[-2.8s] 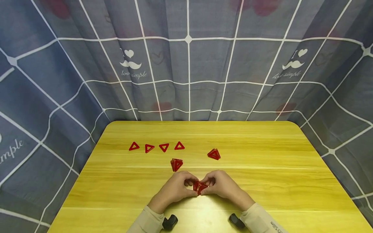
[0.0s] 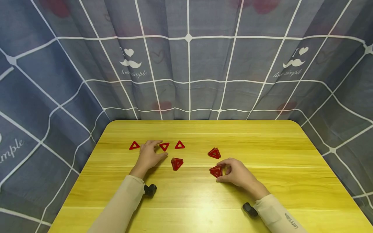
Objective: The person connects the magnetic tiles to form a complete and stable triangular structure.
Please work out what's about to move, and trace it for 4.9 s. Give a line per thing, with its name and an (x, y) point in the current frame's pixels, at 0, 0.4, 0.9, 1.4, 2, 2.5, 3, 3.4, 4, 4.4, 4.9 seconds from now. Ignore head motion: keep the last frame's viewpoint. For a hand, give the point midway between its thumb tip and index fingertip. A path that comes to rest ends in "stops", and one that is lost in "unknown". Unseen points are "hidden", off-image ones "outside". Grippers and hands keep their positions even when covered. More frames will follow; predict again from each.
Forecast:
red magnetic tile pyramid: (216, 171) (222, 168) (225, 166) stops
red triangular magnetic tile: (164, 146) (164, 146) (165, 146) (164, 147) (185, 149) (201, 175) (203, 184) stops
left hand: (162, 148) (163, 147) (163, 148) (162, 149) (182, 152) (199, 178) (200, 187) (200, 186) (196, 179) (185, 156) (178, 145)
right hand: (215, 175) (222, 171) (226, 168) (225, 169) (225, 169) (225, 169) (225, 169) (225, 168) (215, 179) (201, 184) (199, 185)

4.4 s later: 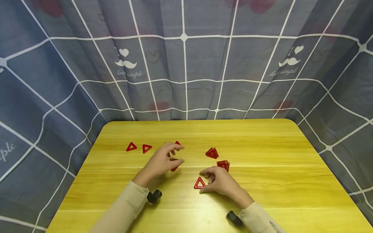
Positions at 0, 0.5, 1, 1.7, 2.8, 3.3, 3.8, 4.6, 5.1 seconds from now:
red triangular magnetic tile: (178, 144) (178, 144) (177, 145) (175, 144) (197, 178) stops
left hand: (182, 156) (175, 146) (177, 147) (175, 147) (197, 182) (197, 184) (194, 182) (174, 155) (142, 146)

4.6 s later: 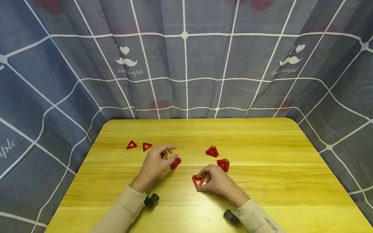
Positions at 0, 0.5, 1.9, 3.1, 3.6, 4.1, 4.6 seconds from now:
red triangular magnetic tile: (146, 146) (146, 146) (146, 147) (184, 171) (193, 179) stops
left hand: (174, 154) (142, 144) (145, 149) (186, 175) (194, 184) stops

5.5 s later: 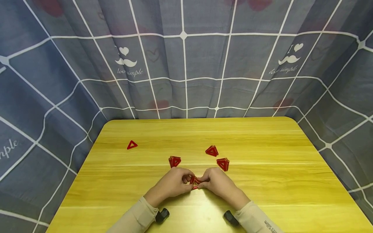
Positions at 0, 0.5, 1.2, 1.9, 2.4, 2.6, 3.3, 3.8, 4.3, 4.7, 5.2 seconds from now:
red triangular magnetic tile: (132, 145) (132, 145) (132, 145) (132, 145) (132, 145) (132, 145) (133, 146) (138, 147) (165, 152) (185, 173) (189, 182)
left hand: (193, 184) (191, 182) (187, 182) (150, 150) (131, 145) (132, 144) (132, 148) (138, 148) (165, 155) (185, 177) (189, 187)

